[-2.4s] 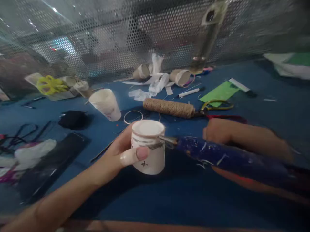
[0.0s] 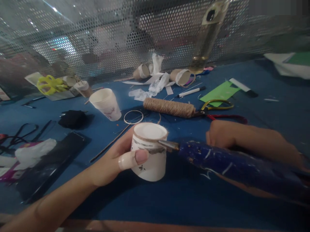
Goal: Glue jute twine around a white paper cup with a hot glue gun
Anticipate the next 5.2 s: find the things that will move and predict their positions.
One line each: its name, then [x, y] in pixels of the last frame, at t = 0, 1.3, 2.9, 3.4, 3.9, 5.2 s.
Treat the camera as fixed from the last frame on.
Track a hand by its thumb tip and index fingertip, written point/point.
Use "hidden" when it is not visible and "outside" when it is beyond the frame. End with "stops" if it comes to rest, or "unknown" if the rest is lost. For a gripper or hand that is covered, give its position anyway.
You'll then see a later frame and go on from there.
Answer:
white paper cup with twine: [149, 152] [149, 151] [150, 146] [150, 142] [148, 144] [148, 147]
blue hot glue gun: [238, 168] [239, 168] hidden [235, 172] hidden [234, 173]
left hand: [144, 149]/[159, 132] [146, 158]/[155, 132] [161, 157]/[155, 131] [167, 152]/[154, 129] [159, 156]/[153, 127] [159, 153]/[155, 127]

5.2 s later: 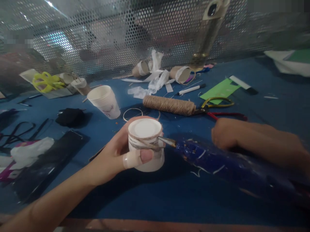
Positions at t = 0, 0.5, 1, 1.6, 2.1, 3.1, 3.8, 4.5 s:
white paper cup with twine: [146, 144] [143, 146] [145, 146] [147, 145] [145, 143] [158, 148] [156, 146] [155, 145]
blue hot glue gun: [235, 169] [236, 163] [235, 167] [234, 174] [234, 163] [227, 160] [238, 154] [233, 132]
left hand: [158, 151]/[154, 124] [141, 150]/[149, 123] [140, 147]/[151, 122] [145, 151]/[154, 123] [145, 145]/[152, 122] [176, 163]/[165, 131] [170, 154]/[161, 129] [169, 157]/[160, 129]
right hand: [219, 143]/[224, 157] [212, 143]/[224, 156] unknown

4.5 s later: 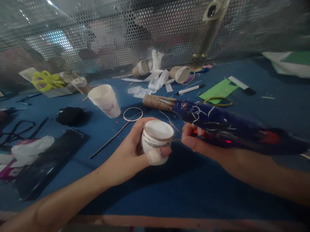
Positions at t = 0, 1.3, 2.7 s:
white paper cup with twine: [157, 142] [162, 148] [164, 154]
blue hot glue gun: [232, 128] [225, 128] [233, 142]
left hand: [170, 152]/[162, 126] [170, 156]/[167, 131] [170, 155]/[172, 135]
right hand: [179, 137]/[182, 135] [179, 138]/[183, 137] [183, 141]/[196, 136]

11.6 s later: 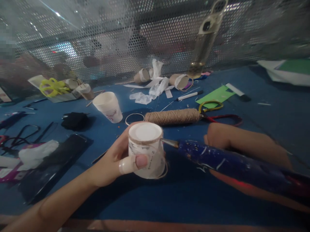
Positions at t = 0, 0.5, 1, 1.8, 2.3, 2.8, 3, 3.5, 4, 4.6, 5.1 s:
white paper cup with twine: [146, 150] [145, 151] [147, 154] [148, 154] [147, 155] [148, 155] [147, 156] [146, 156] [151, 150] [152, 144] [151, 143]
blue hot glue gun: [238, 166] [238, 169] [237, 168] [237, 169] [237, 167] [236, 172] [235, 167] [233, 171] [237, 145] [229, 166] [220, 143]
left hand: [138, 160]/[151, 129] [139, 161]/[152, 130] [144, 165]/[155, 131] [148, 166]/[158, 128] [143, 167]/[156, 129] [146, 167]/[159, 131] [144, 168]/[156, 131] [143, 170]/[156, 132] [156, 162]/[155, 131] [166, 153]/[158, 128] [166, 151]/[155, 129]
right hand: [204, 150]/[226, 166] [205, 146]/[224, 165] [207, 148]/[226, 167] [205, 151]/[223, 165] [204, 150]/[225, 166] [203, 155]/[225, 168] [205, 154]/[223, 163] [205, 154]/[220, 168] [197, 140]/[209, 145] [178, 179]/[182, 163] [176, 153]/[185, 144]

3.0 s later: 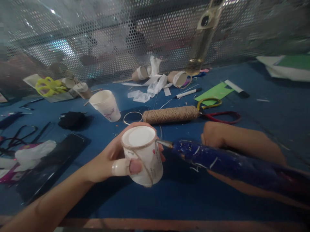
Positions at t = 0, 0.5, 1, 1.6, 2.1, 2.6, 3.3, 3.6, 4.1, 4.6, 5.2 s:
white paper cup with twine: [142, 155] [142, 155] [147, 149] [149, 143] [148, 142] [149, 144] [151, 149] [152, 151] [154, 153] [154, 155] [158, 159]
blue hot glue gun: [232, 164] [231, 169] [234, 142] [225, 165] [217, 141] [229, 135] [224, 132] [221, 130] [220, 131] [223, 133] [223, 134]
left hand: [139, 168]/[152, 129] [139, 169]/[152, 131] [152, 162]/[152, 130] [162, 152]/[155, 127] [163, 149]/[152, 127] [163, 151]/[153, 129] [162, 157]/[156, 134] [163, 160]/[158, 136] [166, 169]/[161, 138] [165, 164]/[163, 139] [168, 169]/[165, 141]
right hand: [203, 152]/[220, 161] [202, 152]/[217, 165] [195, 138]/[206, 143] [174, 178]/[178, 162] [173, 152]/[182, 142] [177, 146]/[183, 145] [177, 143]/[186, 147] [176, 143]/[186, 147] [176, 147]/[182, 147] [177, 152]/[184, 148] [178, 151]/[188, 151]

